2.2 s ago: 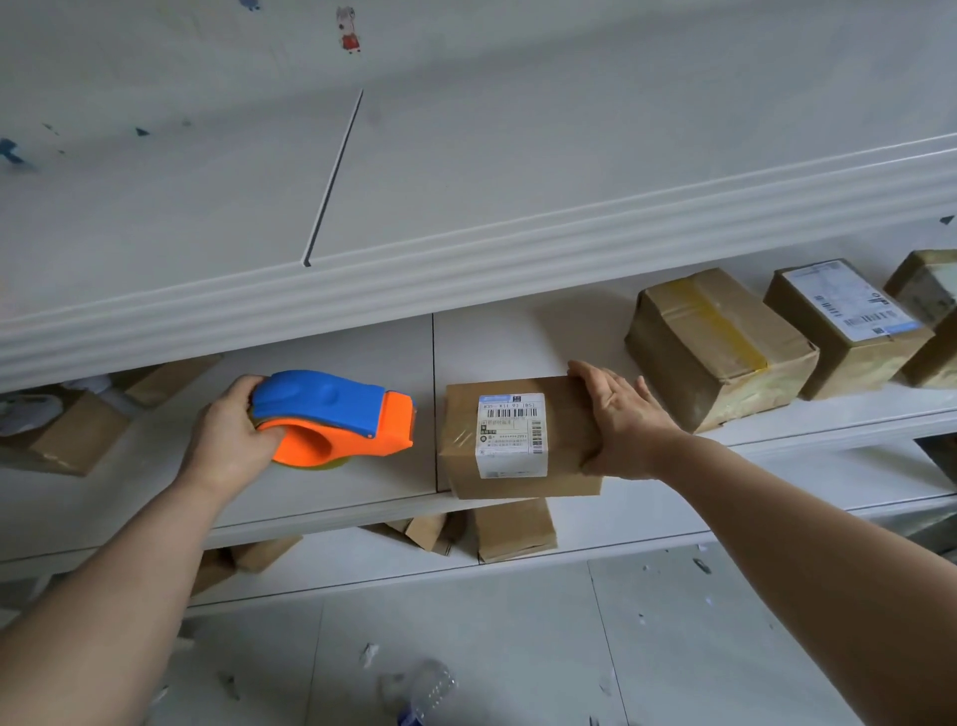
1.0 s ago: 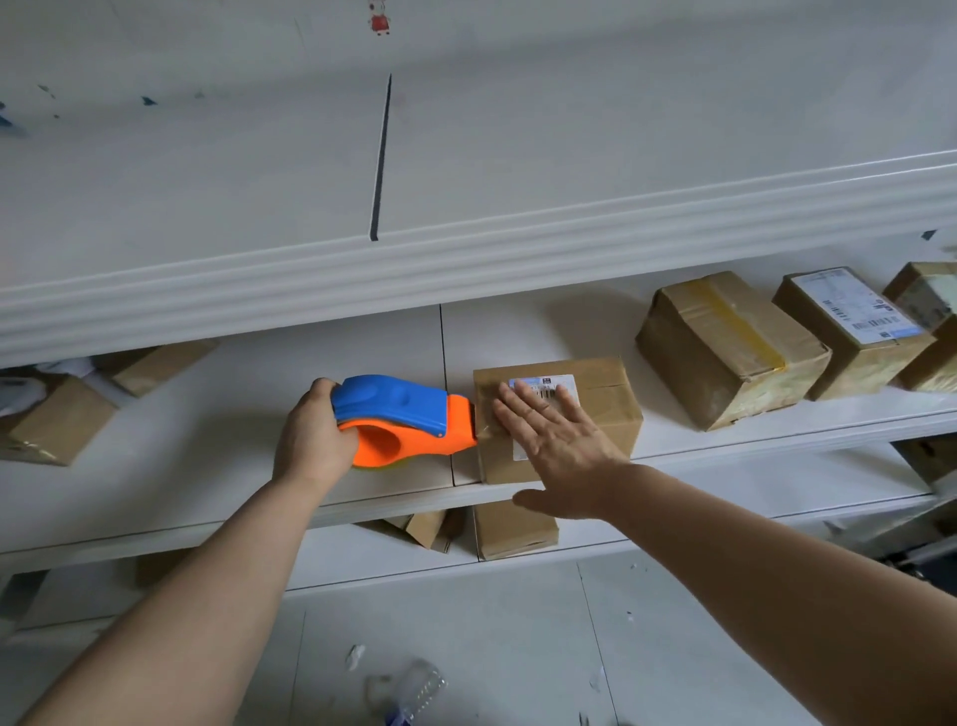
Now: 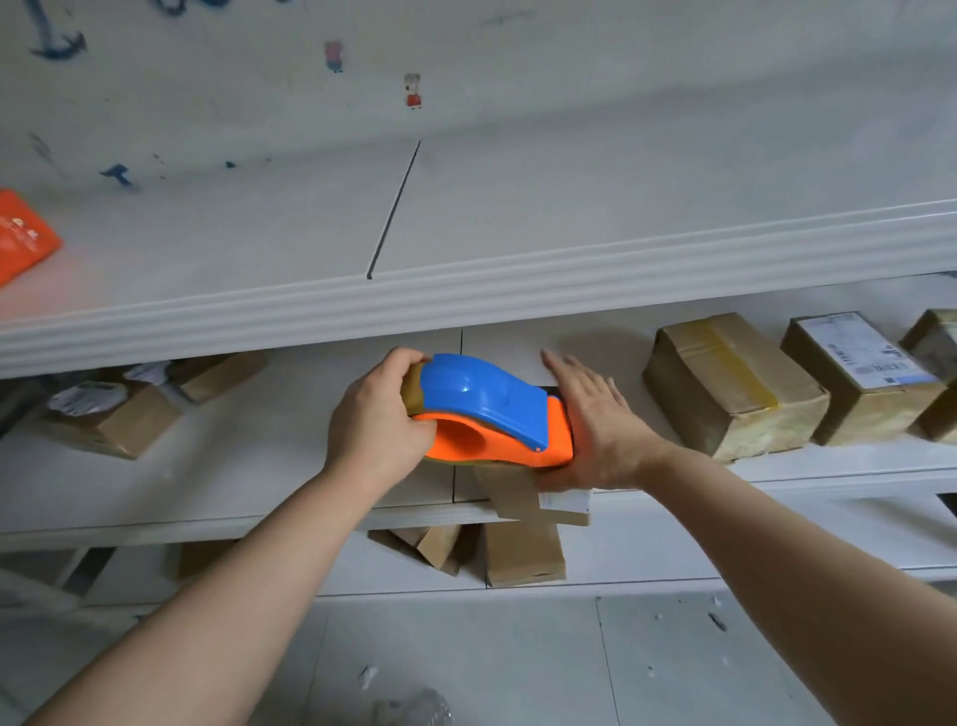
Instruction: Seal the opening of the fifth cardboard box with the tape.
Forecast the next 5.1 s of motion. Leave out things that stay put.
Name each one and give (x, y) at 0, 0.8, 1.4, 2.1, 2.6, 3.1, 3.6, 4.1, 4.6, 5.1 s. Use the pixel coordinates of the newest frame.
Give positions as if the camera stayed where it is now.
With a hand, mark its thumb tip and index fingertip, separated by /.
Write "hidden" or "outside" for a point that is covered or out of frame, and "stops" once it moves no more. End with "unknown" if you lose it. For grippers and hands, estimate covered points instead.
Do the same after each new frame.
orange and blue tape dispenser: (484, 415) (389, 418) (409, 424) (511, 419) (466, 397) (364, 413) (339, 417) (340, 415) (366, 434) (398, 449)
small cardboard box with white shipping label: (529, 472) (543, 448) (545, 448) (522, 469) (535, 455) (536, 448) stops
left hand: (420, 415)/(428, 360) (331, 417)/(333, 387) (354, 423)/(355, 398) (451, 409)/(453, 366) (414, 393)/(416, 351) (318, 413)/(317, 387) (295, 429)/(303, 391) (294, 421)/(296, 394) (317, 436)/(318, 411) (343, 451)/(347, 425)
right hand: (531, 487)/(544, 350) (552, 477)/(555, 355) (505, 498)/(498, 382) (566, 494)/(585, 392) (564, 475)/(575, 371) (568, 475)/(574, 372) (567, 479)/(572, 375) (572, 480)/(571, 375) (577, 480)/(573, 377) (530, 492)/(533, 390)

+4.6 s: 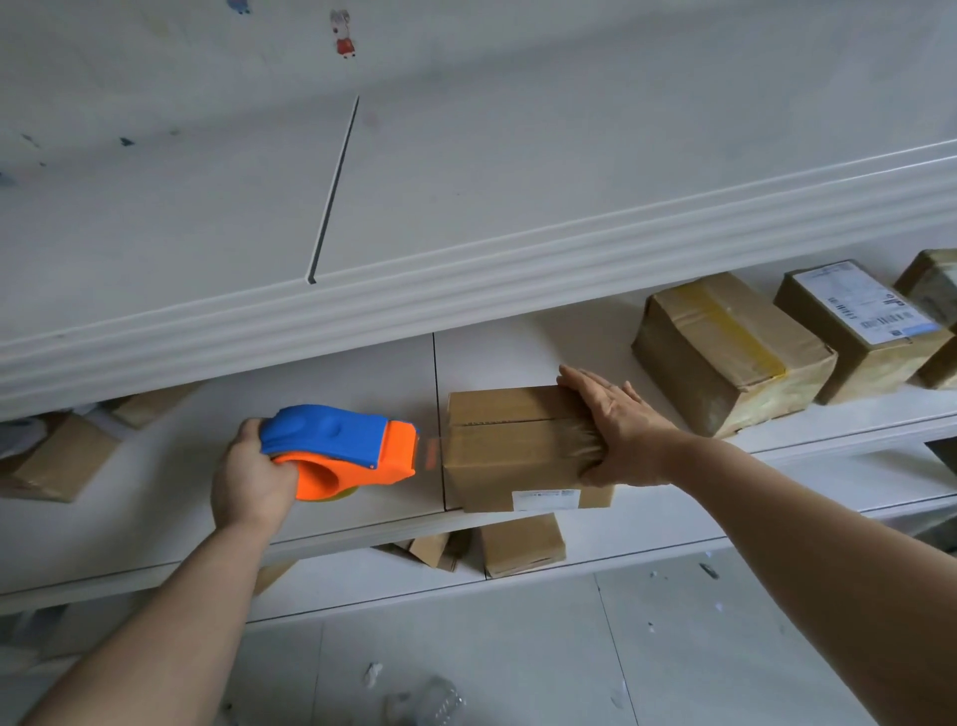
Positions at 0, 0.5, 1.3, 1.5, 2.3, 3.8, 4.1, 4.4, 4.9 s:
orange and blue tape dispenser: (336, 451) (375, 463) (384, 468) (380, 477) (465, 456) (405, 486) (405, 485) (411, 446) (391, 424)
small cardboard box with white shipping label: (526, 448) (524, 448) (538, 441) (533, 445) (540, 490) (560, 470) (559, 472) (564, 464) (526, 425)
left hand: (278, 462)/(276, 432) (311, 474)/(312, 443) (320, 485)/(320, 452) (314, 492)/(312, 451) (370, 463)/(361, 379) (328, 506)/(329, 465) (327, 505)/(326, 464) (330, 461)/(329, 413) (320, 452)/(315, 398)
right hand: (578, 477)/(562, 363) (528, 497)/(520, 383) (478, 491)/(454, 377) (483, 488)/(457, 380) (579, 531)/(560, 407) (514, 549)/(479, 410) (507, 477)/(479, 371) (528, 455)/(489, 328) (558, 458)/(535, 338)

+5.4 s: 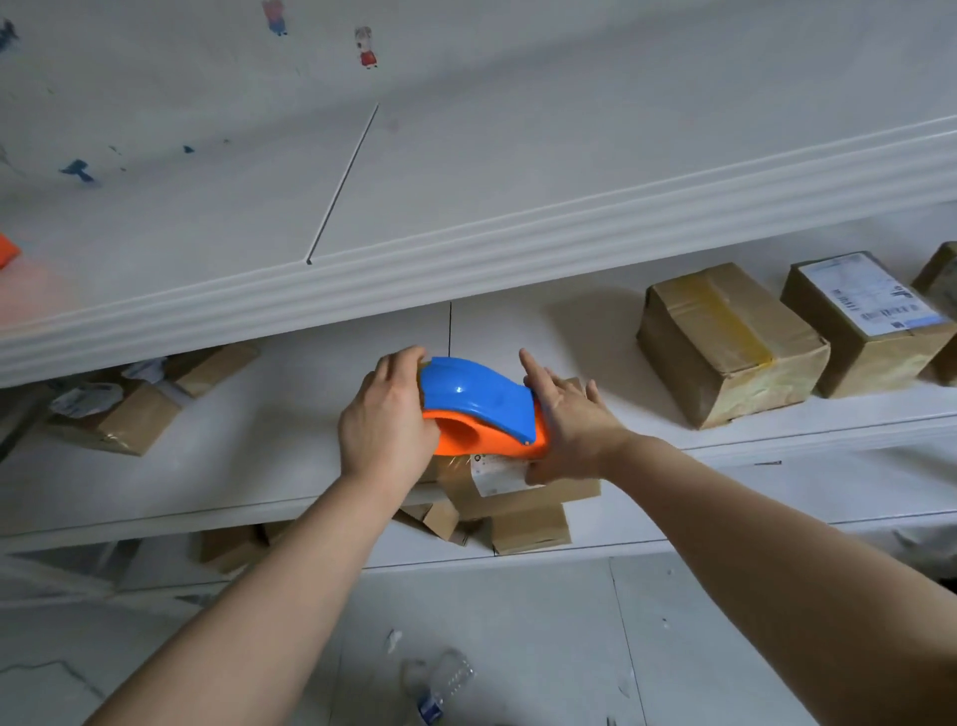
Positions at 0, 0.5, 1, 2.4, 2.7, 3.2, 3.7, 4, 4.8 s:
orange and blue tape dispenser: (478, 409) (318, 429) (372, 448) (389, 456) (358, 447) (376, 408) (376, 428) stops
small cardboard box with white shipping label: (517, 467) (510, 450) (505, 450) (547, 438) (556, 436) (540, 432) (543, 437) (539, 432) (534, 425)
left hand: (412, 409)/(418, 345) (260, 437)/(257, 400) (309, 455)/(311, 420) (335, 440)/(379, 395) (323, 439)/(340, 394) (346, 448)/(365, 389) (420, 435)/(425, 407) (484, 423)/(462, 400) (472, 478)/(480, 462)
right hand: (522, 478)/(522, 350) (533, 478)/(527, 364) (506, 488)/(495, 368) (483, 482)/(458, 377) (486, 484)/(462, 376) (469, 463)/(461, 361) (476, 480)/(474, 372) (519, 476)/(541, 374) (576, 402)/(607, 400)

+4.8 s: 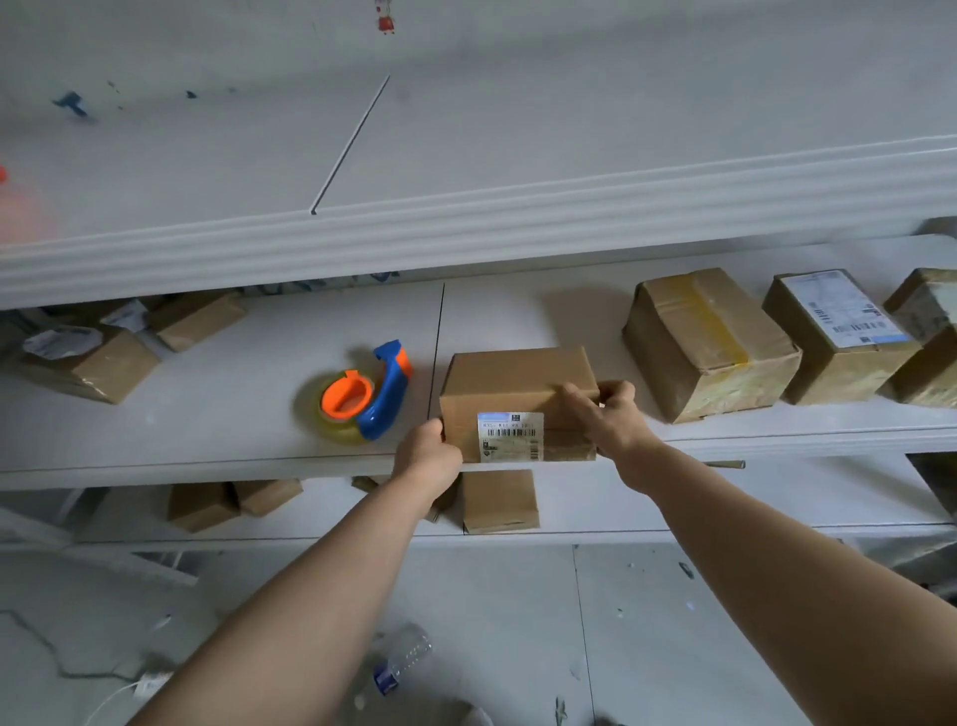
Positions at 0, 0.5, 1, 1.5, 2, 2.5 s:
small cardboard box with white shipping label: (517, 406) (518, 413) (508, 427) (506, 399) (501, 413) (510, 406)
left hand: (453, 453)/(462, 438) (469, 421)/(448, 419) (463, 407)/(442, 426) (450, 405)/(462, 423) (419, 408)/(433, 420) (454, 390)/(458, 402)
right hand: (560, 386)/(590, 388) (570, 428)/(566, 399) (567, 388)/(556, 397) (548, 367)/(538, 367) (523, 396)/(572, 380) (561, 383)/(576, 365)

